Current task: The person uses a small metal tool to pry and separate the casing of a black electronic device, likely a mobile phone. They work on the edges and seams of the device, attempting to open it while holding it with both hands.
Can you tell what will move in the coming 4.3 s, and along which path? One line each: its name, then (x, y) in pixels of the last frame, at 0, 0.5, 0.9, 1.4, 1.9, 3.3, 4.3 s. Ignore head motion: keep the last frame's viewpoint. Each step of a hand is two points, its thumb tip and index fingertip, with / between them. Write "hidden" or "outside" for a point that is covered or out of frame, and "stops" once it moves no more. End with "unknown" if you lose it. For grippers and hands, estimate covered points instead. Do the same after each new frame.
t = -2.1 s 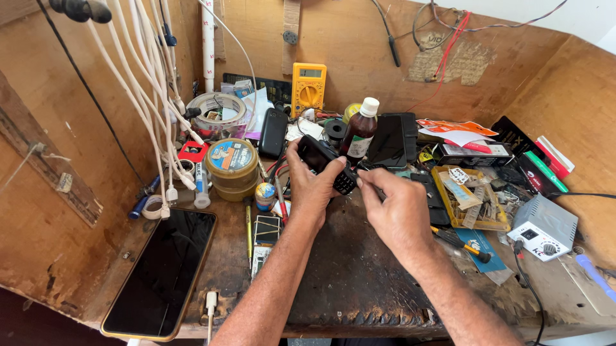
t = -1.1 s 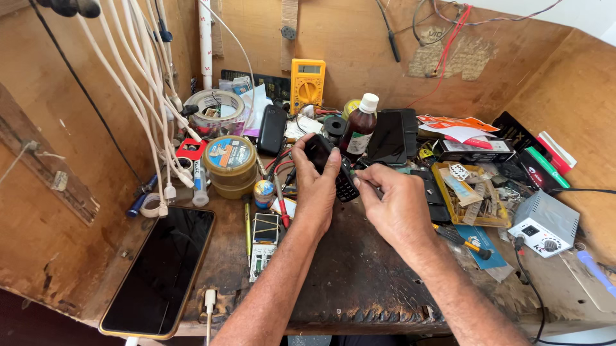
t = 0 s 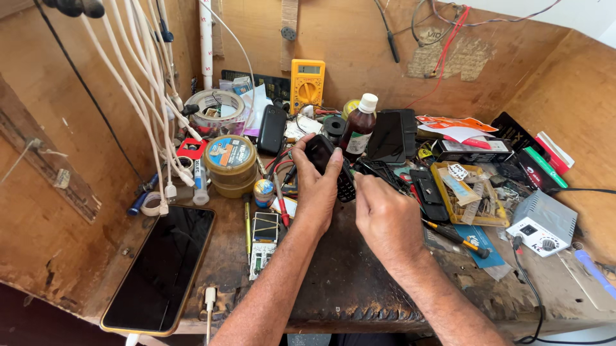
black keypad mobile phone: (330, 166) (333, 164) (336, 165) (331, 162) (328, 163) (336, 167) (352, 175)
small flat metal pry tool: (354, 173) (369, 191) (368, 179) (368, 179) (374, 190) (372, 196) (379, 177)
left hand: (340, 153)/(315, 135) (339, 149)/(316, 129) (350, 160)/(319, 135) (341, 154)/(314, 136) (340, 155)/(309, 136) (339, 152)/(320, 135) (378, 200)/(342, 136)
right hand: (356, 185)/(359, 183) (358, 177)/(360, 181) (366, 173)/(364, 173) (367, 182)/(366, 174) (362, 183)/(364, 172) (363, 182)/(361, 183) (370, 167)/(371, 169)

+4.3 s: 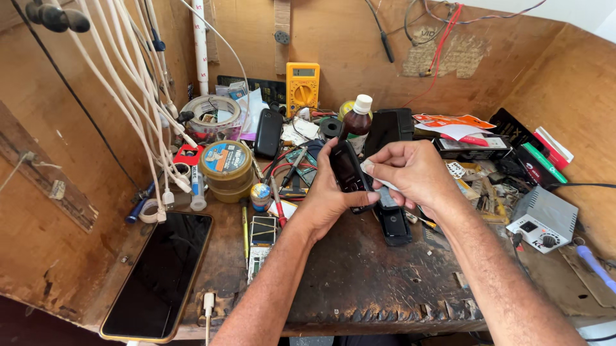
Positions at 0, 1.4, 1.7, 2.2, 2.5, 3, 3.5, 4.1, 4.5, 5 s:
black keypad mobile phone: (350, 176) (343, 171) (334, 165) (329, 162) (328, 162) (319, 163) (322, 162) (325, 160) stops
small flat metal pry tool: (377, 177) (366, 164) (370, 171) (363, 174) (368, 185) (361, 186) (362, 191) (359, 173) stops
left hand: (377, 201)/(340, 138) (364, 189)/(329, 136) (342, 157)/(330, 136) (336, 153)/(323, 137) (337, 152)/(314, 136) (337, 157)/(294, 139) (338, 157)/(299, 134) (341, 157)/(301, 130) (347, 160)/(303, 126) (349, 162)/(304, 125)
right hand: (368, 168)/(369, 169) (365, 162)/(366, 163) (370, 177)/(370, 169) (357, 175)/(359, 166) (357, 176)/(360, 165) (356, 177)/(357, 169) (356, 177)/(354, 175) (360, 174)/(358, 166) (365, 178)/(363, 168) (363, 181)/(363, 171)

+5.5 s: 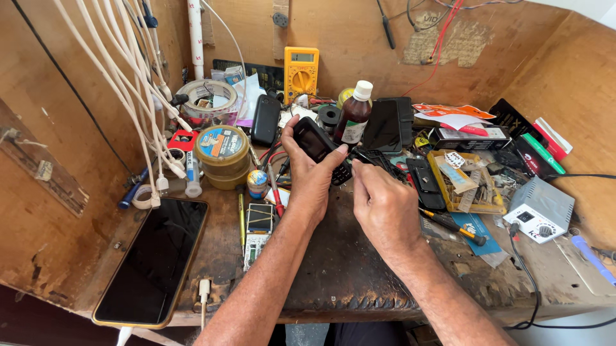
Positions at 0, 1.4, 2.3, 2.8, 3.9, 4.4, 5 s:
black keypad mobile phone: (322, 150) (326, 154) (333, 158) (329, 153) (321, 151) (320, 151) (314, 152)
small flat metal pry tool: (353, 165) (355, 168) (358, 175) (374, 175) (354, 166) (356, 167) (355, 172)
left hand: (345, 150)/(299, 116) (344, 151)/(307, 120) (341, 144)/(323, 119) (343, 149)/(311, 122) (328, 138)/(302, 126) (327, 139)/(297, 125) (325, 142)/(288, 129)
right hand: (356, 174)/(357, 165) (353, 169)/(353, 171) (357, 177)/(355, 175) (369, 160)/(367, 159) (350, 170)/(352, 163) stops

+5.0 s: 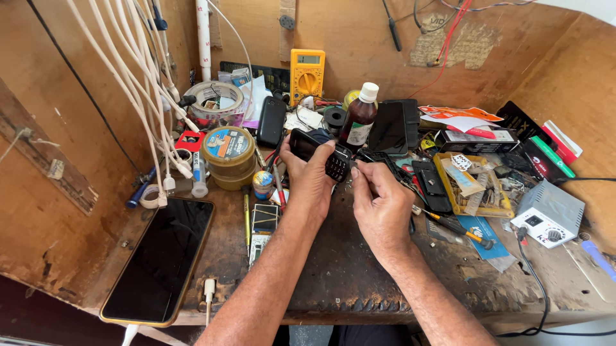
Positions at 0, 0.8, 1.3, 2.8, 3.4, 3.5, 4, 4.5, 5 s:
black keypad mobile phone: (320, 154) (324, 153) (330, 158) (342, 159) (339, 151) (341, 151) (342, 153) (343, 153) (339, 150)
small flat metal pry tool: (360, 174) (362, 194) (387, 174) (366, 175) (382, 186) (381, 179) (377, 177) (381, 184) (376, 184)
left hand: (331, 144)/(293, 130) (333, 144)/(303, 130) (326, 138)/(330, 136) (324, 136)/(337, 139) (329, 137)/(317, 128) (332, 136)/(317, 123) (336, 137)/(321, 121) (340, 138)/(326, 120) (347, 143)/(323, 113)
right hand: (354, 172)/(357, 166) (358, 168)/(356, 167) (385, 163)/(387, 163) (365, 184)/(366, 176) (372, 179)/(374, 172) (378, 178)/(378, 170) (378, 176)/(374, 165) (375, 179)/(375, 172) (368, 182)/(370, 178)

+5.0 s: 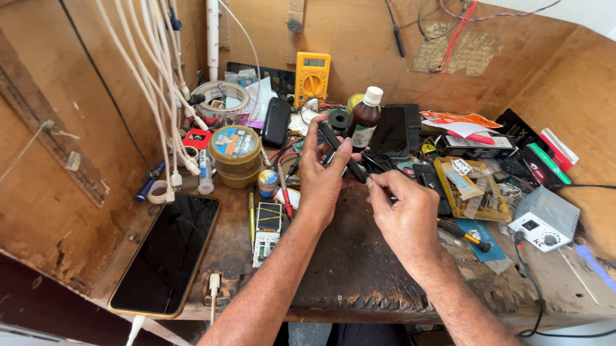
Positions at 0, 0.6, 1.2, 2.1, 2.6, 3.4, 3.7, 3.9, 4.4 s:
black keypad mobile phone: (342, 152) (336, 150) (335, 151) (349, 161) (351, 158) (352, 159) (358, 163) stops
small flat metal pry tool: (377, 185) (362, 171) (371, 164) (388, 184) (384, 183) (392, 185) (396, 158) (390, 150) (384, 147)
left hand: (350, 145)/(327, 115) (348, 142)/(324, 112) (335, 144)/(311, 122) (345, 144)/(334, 127) (364, 161)/(349, 129) (368, 167)/(347, 126) (374, 178)/(343, 125) stops
right hand: (370, 183)/(372, 180) (364, 178)/(368, 176) (376, 163)/(378, 163) (372, 180)/(370, 168) (377, 180)/(376, 166) (378, 173)/(376, 168) (376, 161)/(375, 161) (368, 164)/(369, 163) (370, 169)/(366, 157)

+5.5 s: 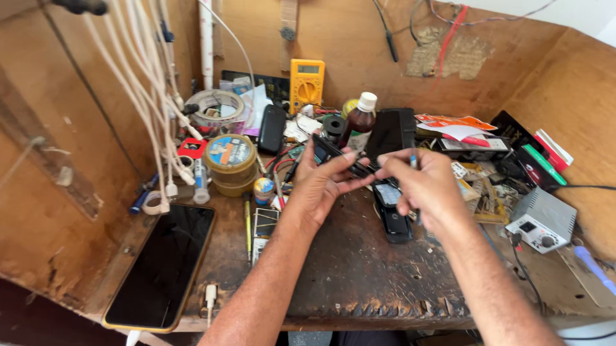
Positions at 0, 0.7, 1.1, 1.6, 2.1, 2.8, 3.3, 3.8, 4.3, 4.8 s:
black keypad mobile phone: (345, 159) (341, 158) (337, 141) (338, 155) (348, 151) (350, 156) (341, 146) (355, 147) (354, 159) (354, 158)
small flat metal pry tool: (413, 162) (385, 157) (374, 146) (376, 159) (373, 165) (408, 170) (379, 214) (395, 202) (378, 196) (381, 195)
left hand: (351, 158)/(332, 128) (347, 156)/(337, 128) (340, 131)/(333, 117) (341, 151)/(329, 130) (356, 152)/(352, 136) (355, 157)/(341, 129) (349, 151)/(327, 121) (356, 155)/(333, 119) (365, 171)/(336, 134) (365, 174)/(335, 132)
right hand: (385, 160)/(386, 163) (359, 167)/(355, 155) (353, 146)/(346, 139) (357, 158)/(350, 152) (376, 166)/(369, 148) (388, 151)/(385, 156) (371, 162)/(351, 169) (387, 164)/(376, 167) (368, 192)/(373, 174) (368, 194)/(371, 178)

